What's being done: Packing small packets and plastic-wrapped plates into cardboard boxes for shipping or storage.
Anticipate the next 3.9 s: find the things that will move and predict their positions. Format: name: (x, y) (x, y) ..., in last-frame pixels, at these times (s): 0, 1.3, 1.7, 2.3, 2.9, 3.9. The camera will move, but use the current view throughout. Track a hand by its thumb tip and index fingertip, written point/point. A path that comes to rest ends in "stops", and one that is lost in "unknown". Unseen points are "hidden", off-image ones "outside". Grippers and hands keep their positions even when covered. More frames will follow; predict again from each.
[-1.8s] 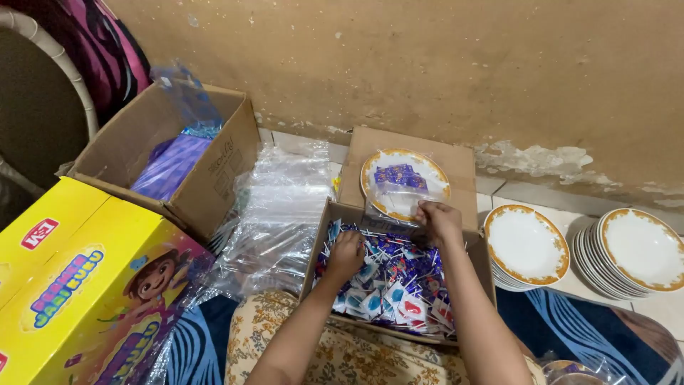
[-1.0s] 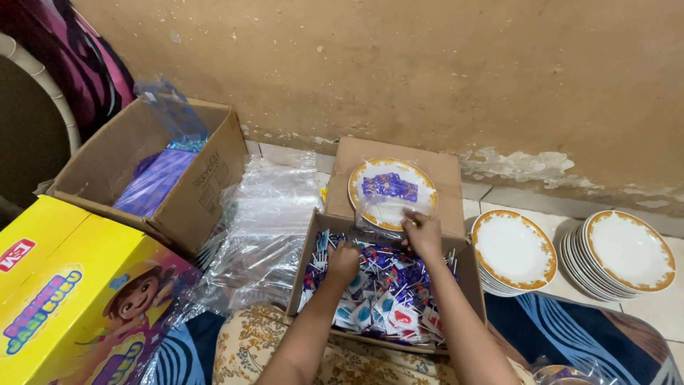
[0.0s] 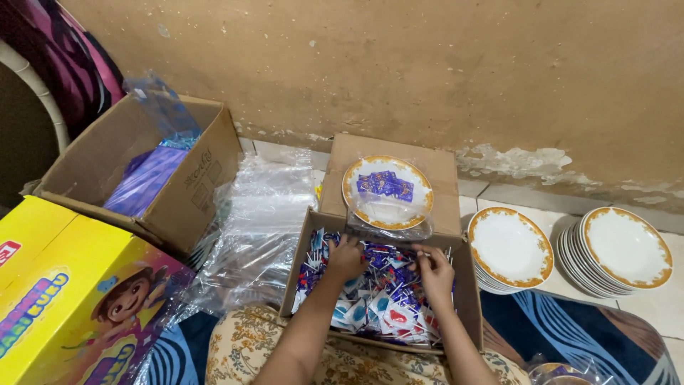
purple wrapped lollipop: hidden (369, 250) (370, 214) (366, 211) (373, 203) hidden
left hand: (364, 262)/(360, 254) (359, 250)/(362, 249) (360, 230)/(361, 236) (362, 223)/(358, 211) (371, 217)/(372, 215) (395, 230)/(375, 209)
right hand: (420, 254)/(414, 248) (409, 288)/(412, 272) (411, 286)/(410, 279) (416, 274)/(417, 273) (415, 275)/(415, 273) (457, 260)/(458, 261)

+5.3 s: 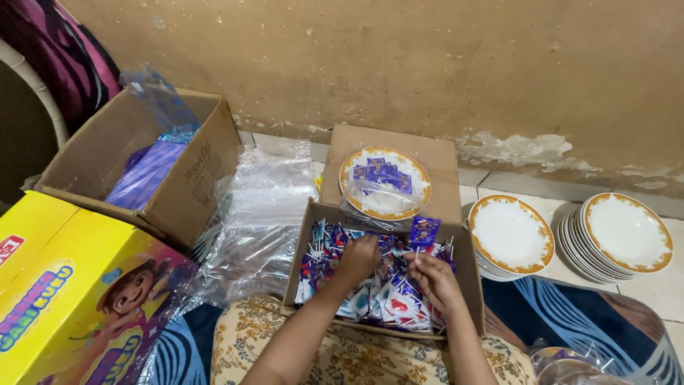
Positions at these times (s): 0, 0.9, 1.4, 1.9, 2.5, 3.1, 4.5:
purple wrapped lollipop: (423, 232) (385, 188) hidden hidden hidden hidden hidden
purple wrapped lollipop: hidden hidden (349, 242) (355, 233) (376, 182) hidden hidden
left hand: (377, 248)/(375, 245) (344, 251)/(344, 236) (351, 254)/(344, 248) (346, 240)/(343, 240) (337, 241)/(340, 243) (349, 252)/(348, 250) (372, 254)/(370, 246)
right hand: (417, 262)/(410, 254) (394, 197)/(386, 197) (393, 226)/(387, 225) (368, 267)/(364, 266) (383, 189)/(382, 190) (416, 247)/(416, 246) (430, 254)/(432, 257)

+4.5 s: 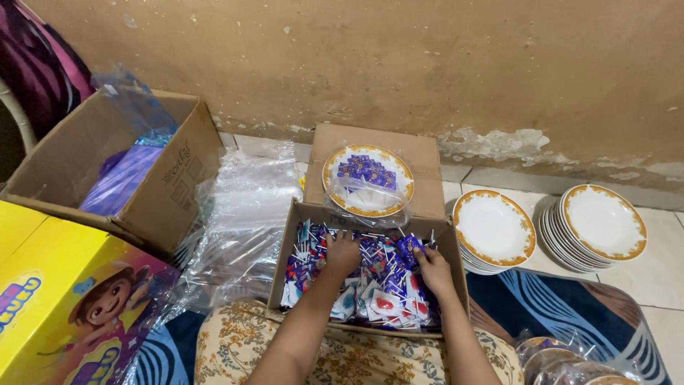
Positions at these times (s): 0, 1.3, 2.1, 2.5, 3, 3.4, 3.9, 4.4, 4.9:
purple wrapped lollipop: (410, 248) (384, 248) (404, 262) (384, 256) (389, 196) (385, 178) hidden hidden hidden
purple wrapped lollipop: hidden hidden hidden hidden hidden hidden (330, 247) (344, 243) (360, 204)
left hand: (358, 251)/(356, 243) (342, 235)/(349, 231) (321, 260)/(334, 242) (320, 256)/(330, 250) (324, 245)/(321, 237) (327, 243)/(318, 235) (318, 256)/(321, 250) (324, 249)/(320, 242) (323, 249)/(321, 241)
right hand: (415, 249)/(417, 252) (388, 251)/(397, 234) (400, 282)/(396, 275) (405, 271)/(404, 276) (386, 207)/(385, 205) (378, 187)/(375, 190) (358, 227)/(352, 226) (373, 266)/(367, 264) (377, 229)/(376, 231)

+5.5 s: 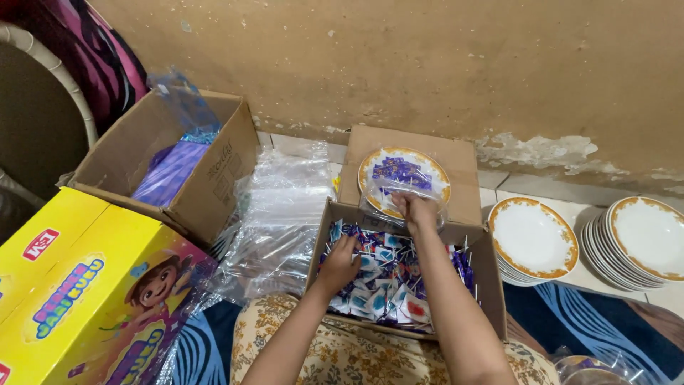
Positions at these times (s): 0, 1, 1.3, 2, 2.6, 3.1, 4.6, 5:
left hand: (359, 259)/(358, 250) (361, 272)/(359, 268) (362, 271)/(360, 268) (361, 263)/(365, 261) (355, 246)/(354, 252) (351, 243)/(350, 251) (367, 251)/(372, 248) (375, 260)/(372, 252)
right hand: (407, 193)/(405, 195) (436, 301)/(439, 277) (433, 274)/(439, 263) (401, 267)/(408, 236) (422, 262)/(421, 264) (425, 278)/(422, 273) (387, 256)/(395, 249) (380, 273)/(382, 263)

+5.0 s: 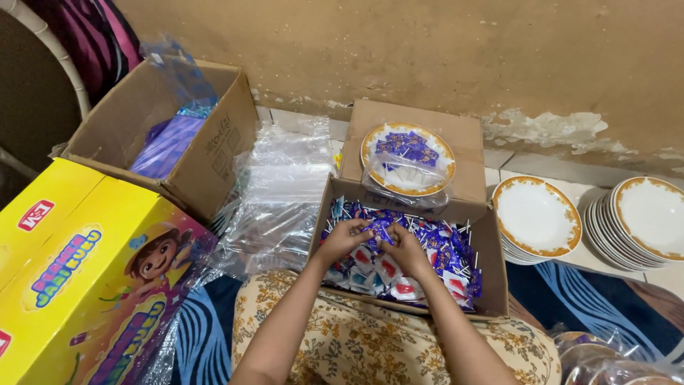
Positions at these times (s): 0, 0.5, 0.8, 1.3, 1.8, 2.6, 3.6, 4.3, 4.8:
purple wrapped lollipop: (381, 229) (388, 215) (400, 179) (402, 165) hidden hidden hidden hidden hidden
purple wrapped lollipop: hidden hidden hidden hidden (356, 216) (401, 180) (415, 164) hidden hidden
left hand: (374, 236)/(372, 228) (362, 218)/(364, 221) (364, 247)/(376, 240) (362, 248)/(364, 236) (359, 222)/(356, 211) (347, 218)/(350, 219) (349, 222)/(353, 221) (361, 267)/(359, 257) (350, 225)/(350, 213)
right hand: (380, 249)/(382, 239) (404, 243)/(401, 239) (413, 204)/(415, 203) (396, 181)/(395, 173) (384, 230)/(384, 222) (410, 211)/(410, 213) (409, 175)/(411, 173) (385, 282)/(383, 255) (404, 250)/(410, 233)

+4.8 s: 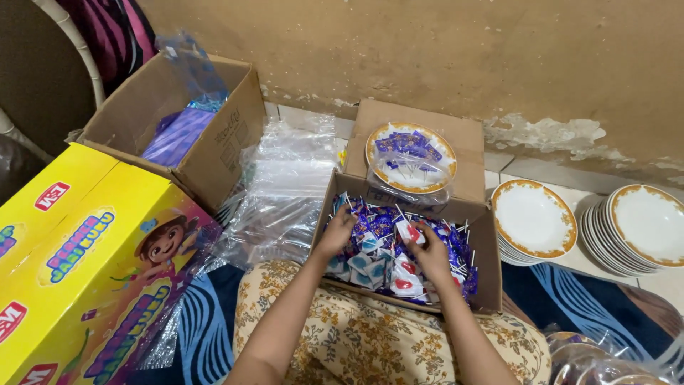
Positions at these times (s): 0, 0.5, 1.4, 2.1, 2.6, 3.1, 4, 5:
red lollipop in white and purple wrapper: (409, 232) (413, 245) (407, 244) (424, 231) (416, 177) (393, 174) (392, 170) hidden
purple wrapped lollipop: hidden (358, 219) (354, 218) (356, 220) (358, 217) (360, 215) (363, 218) (419, 177)
left hand: (355, 218)/(354, 207) (356, 230)/(354, 218) (355, 231)/(354, 220) (350, 231)/(355, 218) (351, 228)/(357, 218) (351, 227)/(358, 214) (354, 225)/(358, 214) (357, 240)/(358, 237)
right hand: (406, 244)/(412, 228) (407, 250)/(412, 236) (410, 243)/(413, 243) (427, 238)/(418, 231) (414, 193)/(408, 186) (402, 189)/(404, 185) (382, 207)/(380, 201) (421, 195)/(411, 189)

